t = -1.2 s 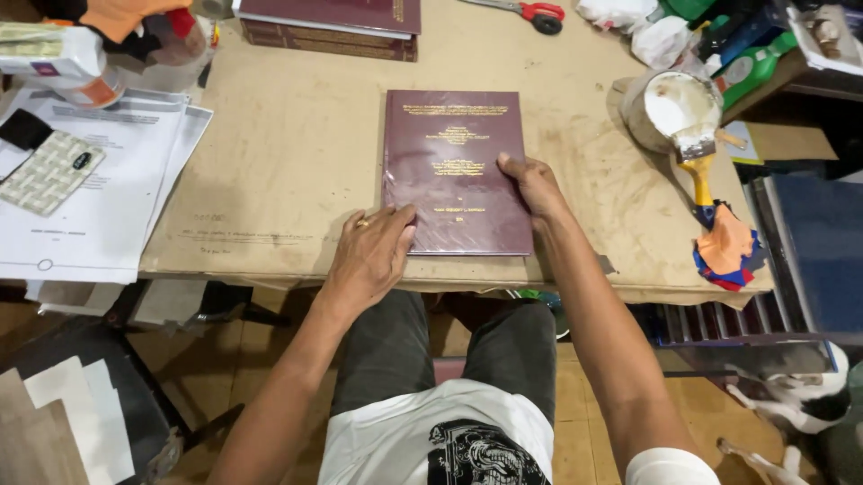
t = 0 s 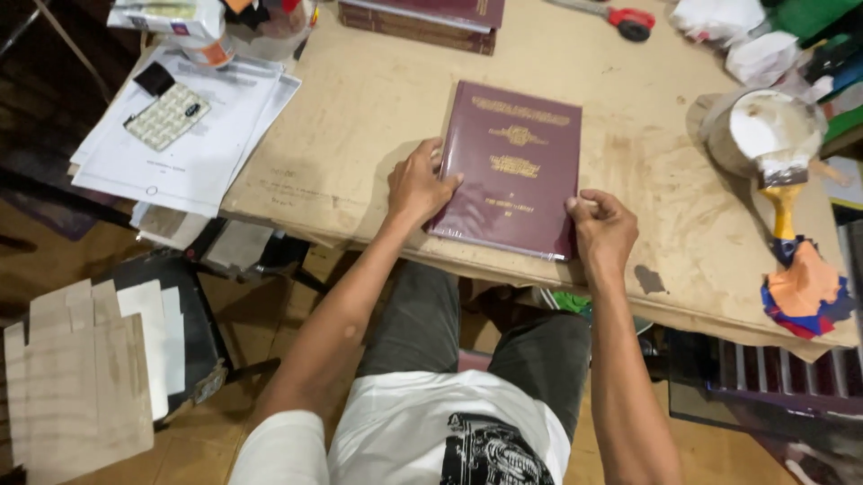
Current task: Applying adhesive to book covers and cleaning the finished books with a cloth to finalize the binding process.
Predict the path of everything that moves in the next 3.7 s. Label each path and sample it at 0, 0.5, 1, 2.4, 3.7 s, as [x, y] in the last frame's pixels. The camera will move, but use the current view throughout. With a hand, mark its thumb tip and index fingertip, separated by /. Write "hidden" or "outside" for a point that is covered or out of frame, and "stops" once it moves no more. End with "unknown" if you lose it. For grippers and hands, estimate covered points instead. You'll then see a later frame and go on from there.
maroon hardbound book with gold lettering: [510, 170] [485, 269] [475, 305] [509, 319] [531, 174]
left hand: [459, 177]/[441, 139] [427, 283]/[404, 248] [413, 314]/[417, 290] [385, 259]/[405, 222] [489, 213]/[491, 193]
right hand: [571, 204]/[581, 196] [548, 311]/[560, 298] [524, 324]/[510, 319] [533, 361]/[542, 350] [767, 186]/[752, 199]

